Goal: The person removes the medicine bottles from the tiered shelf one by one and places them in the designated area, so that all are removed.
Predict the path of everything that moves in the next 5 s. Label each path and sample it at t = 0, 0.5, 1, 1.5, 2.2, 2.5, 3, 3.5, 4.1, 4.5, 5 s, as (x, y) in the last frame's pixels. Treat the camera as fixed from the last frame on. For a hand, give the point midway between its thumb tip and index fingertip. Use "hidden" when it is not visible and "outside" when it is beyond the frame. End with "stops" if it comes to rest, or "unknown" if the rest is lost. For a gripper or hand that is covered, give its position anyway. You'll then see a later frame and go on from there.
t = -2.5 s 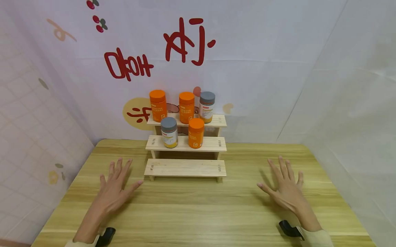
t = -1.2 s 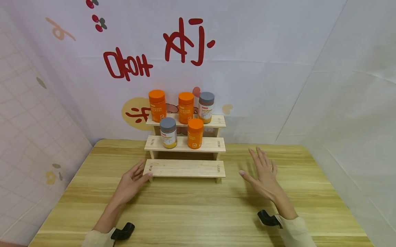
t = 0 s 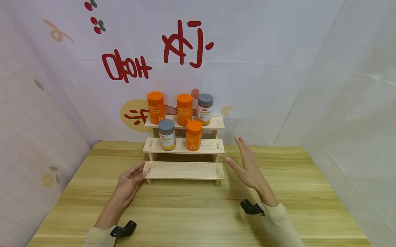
white medicine bottle with gray cap: (205, 110) (205, 110) (205, 110) (205, 110) (205, 110) (205, 110) (204, 109) (206, 109) (215, 115) (220, 123) (228, 132)

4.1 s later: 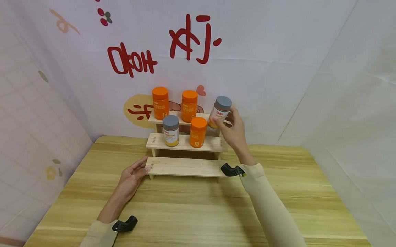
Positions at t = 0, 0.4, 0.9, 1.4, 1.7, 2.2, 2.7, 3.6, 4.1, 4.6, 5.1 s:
white medicine bottle with gray cap: (220, 112) (225, 120) (232, 130) (243, 139) (246, 145) (245, 152) stops
right hand: (218, 112) (223, 120) (231, 130) (242, 140) (246, 145) (245, 153) (244, 154) (248, 145) (245, 141) (240, 139) (227, 136)

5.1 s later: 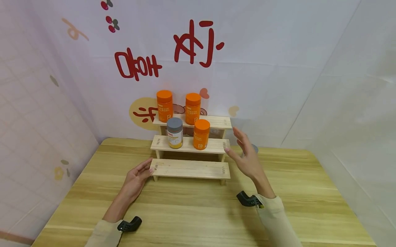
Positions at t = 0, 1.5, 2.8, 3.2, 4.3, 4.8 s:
orange medicine bottle: (192, 109) (192, 109) (192, 109) (194, 107) (212, 105) (223, 113)
right hand: (230, 138) (215, 113) (189, 108) (190, 106) (207, 104) (218, 113)

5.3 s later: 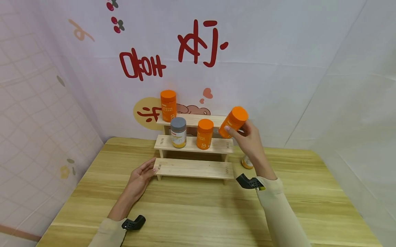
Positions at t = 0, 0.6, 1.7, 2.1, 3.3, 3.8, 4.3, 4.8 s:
orange medicine bottle: (233, 123) (243, 135) (267, 148) (278, 149) (270, 162) stops
right hand: (229, 122) (239, 135) (264, 148) (274, 150) (268, 163) (275, 151) (275, 144) (264, 142)

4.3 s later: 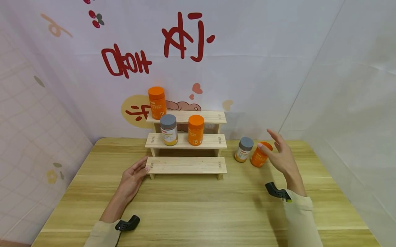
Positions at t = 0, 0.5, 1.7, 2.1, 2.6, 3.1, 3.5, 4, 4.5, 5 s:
right hand: (265, 137) (255, 135) (214, 122) (203, 112) (185, 105) (170, 102) (161, 100) (155, 99) stops

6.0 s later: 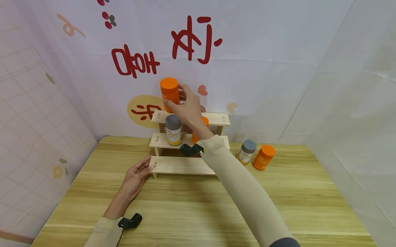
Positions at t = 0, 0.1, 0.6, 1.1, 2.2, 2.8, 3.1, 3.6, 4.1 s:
orange medicine bottle: (171, 95) (171, 95) (177, 99) (184, 108) (207, 134) (229, 140) (239, 142) (245, 149) (244, 159)
right hand: (168, 91) (168, 91) (174, 94) (181, 106) (205, 133) (228, 139) (238, 141) (245, 148) (245, 159)

